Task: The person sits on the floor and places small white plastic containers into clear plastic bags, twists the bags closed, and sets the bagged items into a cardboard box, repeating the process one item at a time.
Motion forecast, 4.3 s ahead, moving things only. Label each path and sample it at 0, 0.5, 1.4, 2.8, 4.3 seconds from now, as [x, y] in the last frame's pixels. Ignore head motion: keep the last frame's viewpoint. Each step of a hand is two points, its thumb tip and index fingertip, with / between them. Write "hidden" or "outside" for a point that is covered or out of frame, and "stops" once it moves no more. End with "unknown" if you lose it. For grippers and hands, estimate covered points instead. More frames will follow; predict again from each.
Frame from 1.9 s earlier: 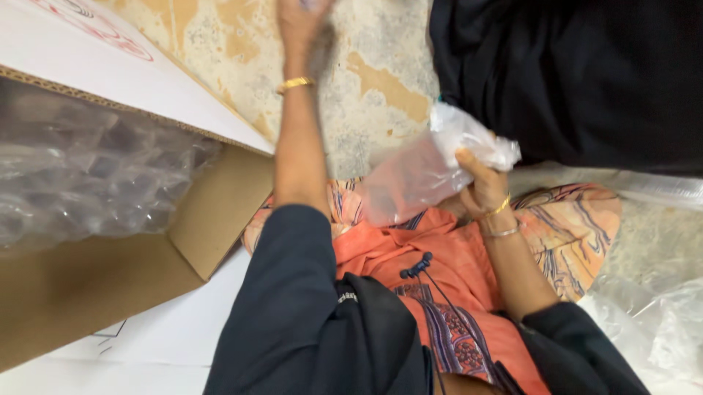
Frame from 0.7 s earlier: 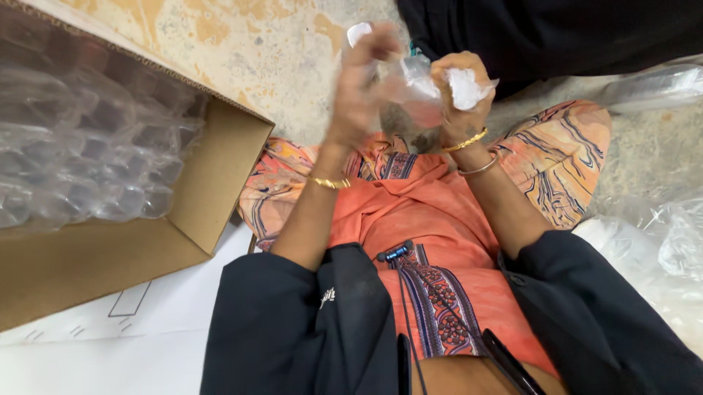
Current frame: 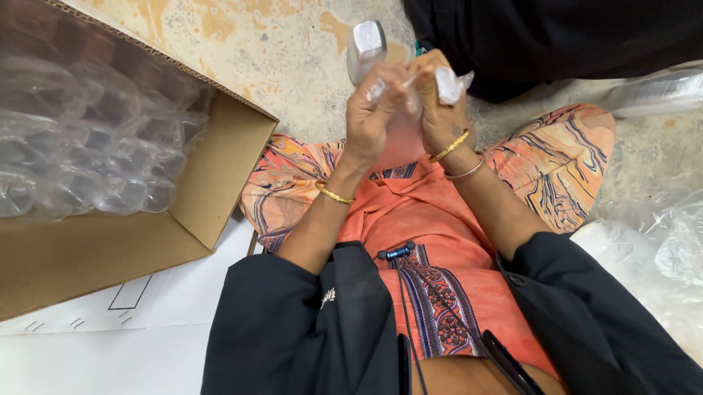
bunch of clear plastic bags: [412, 104] [413, 111] [437, 112] [439, 92] [409, 9]
clear plastic container: hidden hidden hidden [374, 18] [374, 34]
clear plastic bag: hidden [370, 119] [379, 41] stops
left hand: [402, 88]/[404, 93] [345, 58]/[339, 42] unknown
right hand: [426, 68]/[414, 80] [402, 72]/[406, 68] [457, 82]/[464, 71] [450, 61]/[459, 63] outside

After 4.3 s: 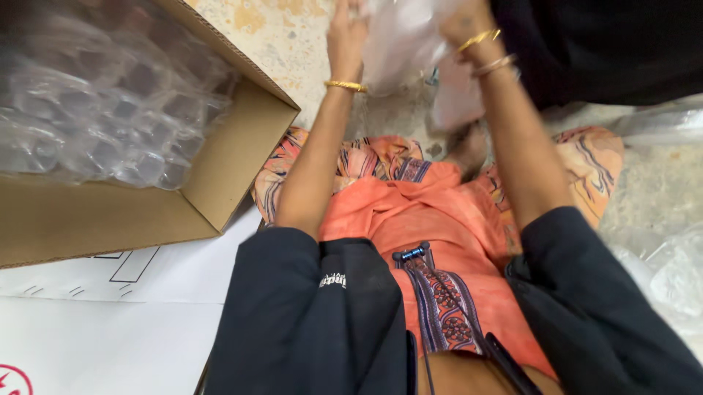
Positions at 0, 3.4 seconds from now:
bunch of clear plastic bags: [434, 22] [362, 144]
right hand: [440, 7]/[447, 11] [349, 132]/[359, 131]

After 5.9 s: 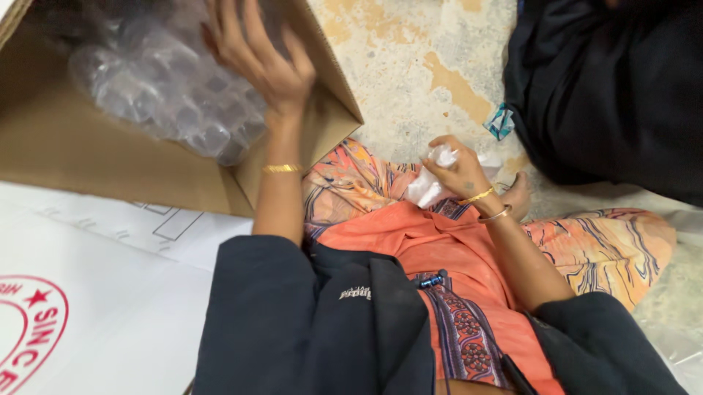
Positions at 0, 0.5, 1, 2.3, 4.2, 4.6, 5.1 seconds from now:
bunch of clear plastic bags: [431, 181] [475, 180] [487, 169] [506, 176] [504, 188] [509, 186] [526, 193]
clear plastic container: hidden hidden hidden hidden hidden outside [460, 71]
right hand: [427, 162]/[432, 147] [487, 178]/[494, 169] [501, 163]/[508, 157] [544, 147]/[518, 154] [517, 172]/[532, 165] [517, 169]/[532, 167] [565, 170]/[563, 171]

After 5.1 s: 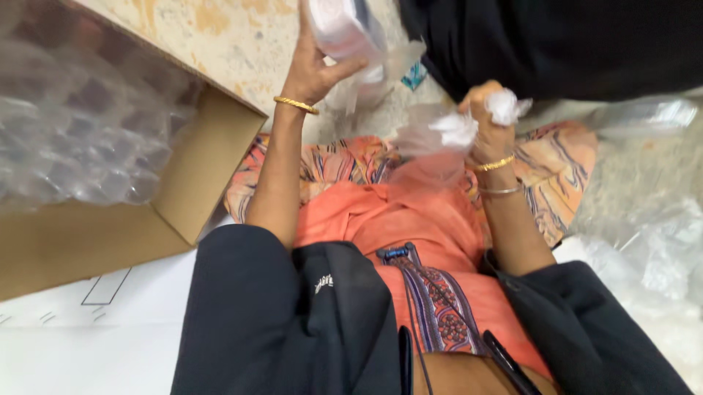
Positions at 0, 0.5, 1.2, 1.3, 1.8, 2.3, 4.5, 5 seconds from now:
bunch of clear plastic bags: [448, 134] [433, 135] [408, 148] [416, 153] hidden hidden [380, 156] [394, 163]
clear plastic container: [343, 27] [376, 63] [376, 63] [376, 63] [375, 58] [393, 64] hidden hidden
clear plastic bag: hidden hidden [389, 165] [383, 166] [373, 64] [394, 64] hidden hidden
left hand: [358, 63]/outside [374, 85]/[348, 20] [376, 125]/[375, 109] [346, 116]/[350, 96] [334, 61]/[332, 61] [381, 94]/[361, 42] unknown
right hand: [476, 101]/[476, 101] [471, 86]/[456, 97] [427, 105]/[422, 124] [417, 115]/[422, 128] [389, 57]/[398, 56] [385, 65]/[393, 66] [363, 130]/[370, 130] [381, 136]/[387, 136]

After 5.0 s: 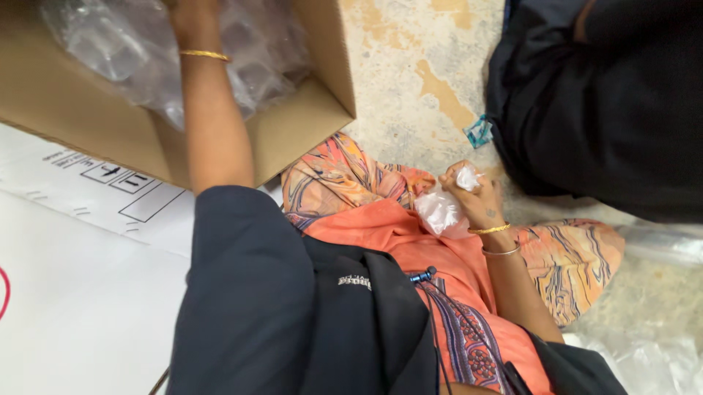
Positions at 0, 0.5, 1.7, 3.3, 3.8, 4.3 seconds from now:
bunch of clear plastic bags: [445, 206] [505, 226] [636, 337] [585, 336] [609, 337] [628, 342]
right hand: [443, 178]/[448, 180] [505, 239]/[522, 220] [694, 357]/[666, 348] [600, 355]/[616, 364] [629, 344]/[632, 354] [670, 363]/[652, 358]

